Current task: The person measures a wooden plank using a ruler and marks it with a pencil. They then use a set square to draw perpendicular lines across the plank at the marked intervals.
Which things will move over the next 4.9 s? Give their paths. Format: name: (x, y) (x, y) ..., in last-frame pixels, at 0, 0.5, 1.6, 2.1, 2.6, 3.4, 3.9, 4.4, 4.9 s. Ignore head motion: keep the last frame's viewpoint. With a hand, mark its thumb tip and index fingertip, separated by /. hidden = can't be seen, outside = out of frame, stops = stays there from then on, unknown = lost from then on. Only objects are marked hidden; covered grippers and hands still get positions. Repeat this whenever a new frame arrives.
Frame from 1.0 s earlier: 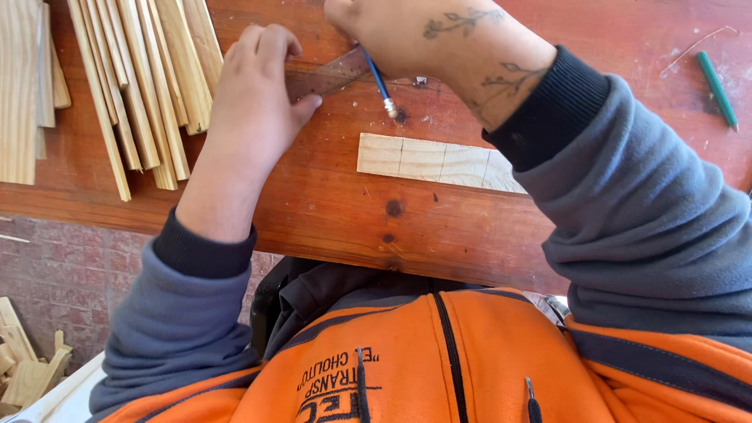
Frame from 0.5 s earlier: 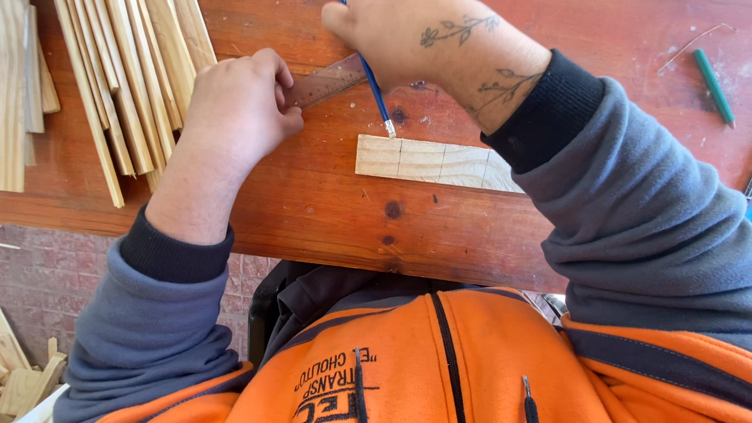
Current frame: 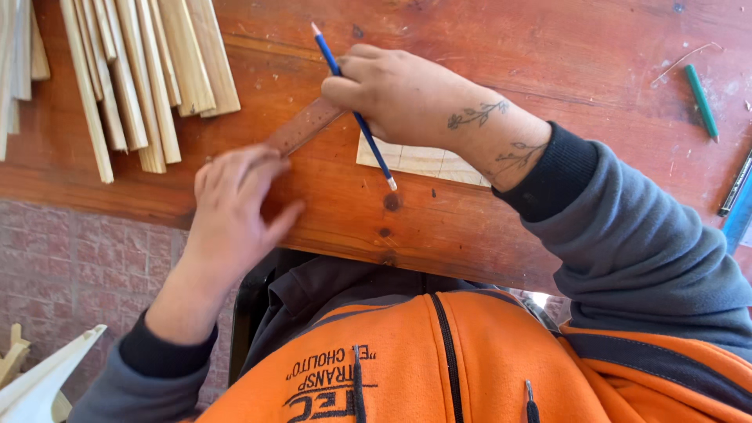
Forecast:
clear plastic ruler: (308, 121) (292, 155) (449, 112) stops
blue pencil with eraser: (355, 108) (428, 132) (580, 162) (556, 157) (554, 152) (547, 159) stops
left hand: (300, 205)/(286, 165) (254, 213)/(263, 209) (446, 173)/(448, 117) stops
right hand: (370, 104)/(351, 101) (389, 105)/(392, 101) (502, 155)/(496, 156) (492, 150)/(482, 149) (494, 142)/(483, 147) (487, 150)/(479, 149) stops

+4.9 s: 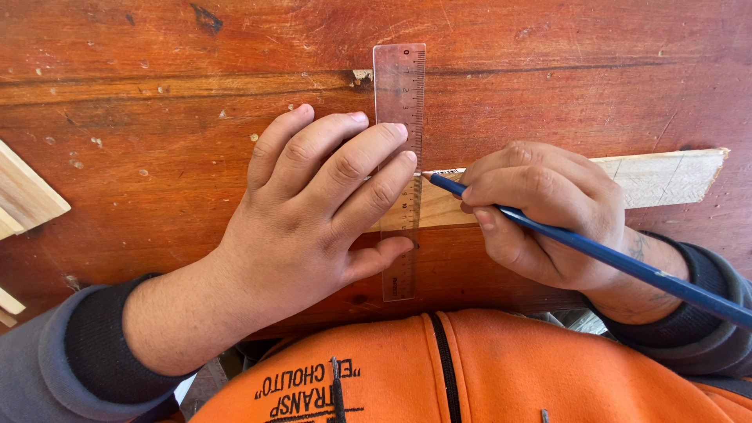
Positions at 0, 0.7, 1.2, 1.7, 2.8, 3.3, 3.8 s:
clear plastic ruler: (402, 174) (399, 173) (396, 176) (396, 177) outside outside (114, 9)
blue pencil with eraser: (587, 246) (586, 263) (582, 273) (580, 265) outside outside (747, 3)
left hand: (417, 229)/(410, 158) (416, 230)/(407, 158) (415, 228)/(405, 159) (414, 230)/(405, 158) (244, 110)/(302, 74) (193, 56)/outside (287, 296)/(309, 275)
right hand: (480, 211)/(468, 196) (471, 238)/(459, 232) (467, 257)/(452, 246) (466, 246)/(453, 240) outside (684, 21)/(722, 69) (575, 344)/(571, 344)

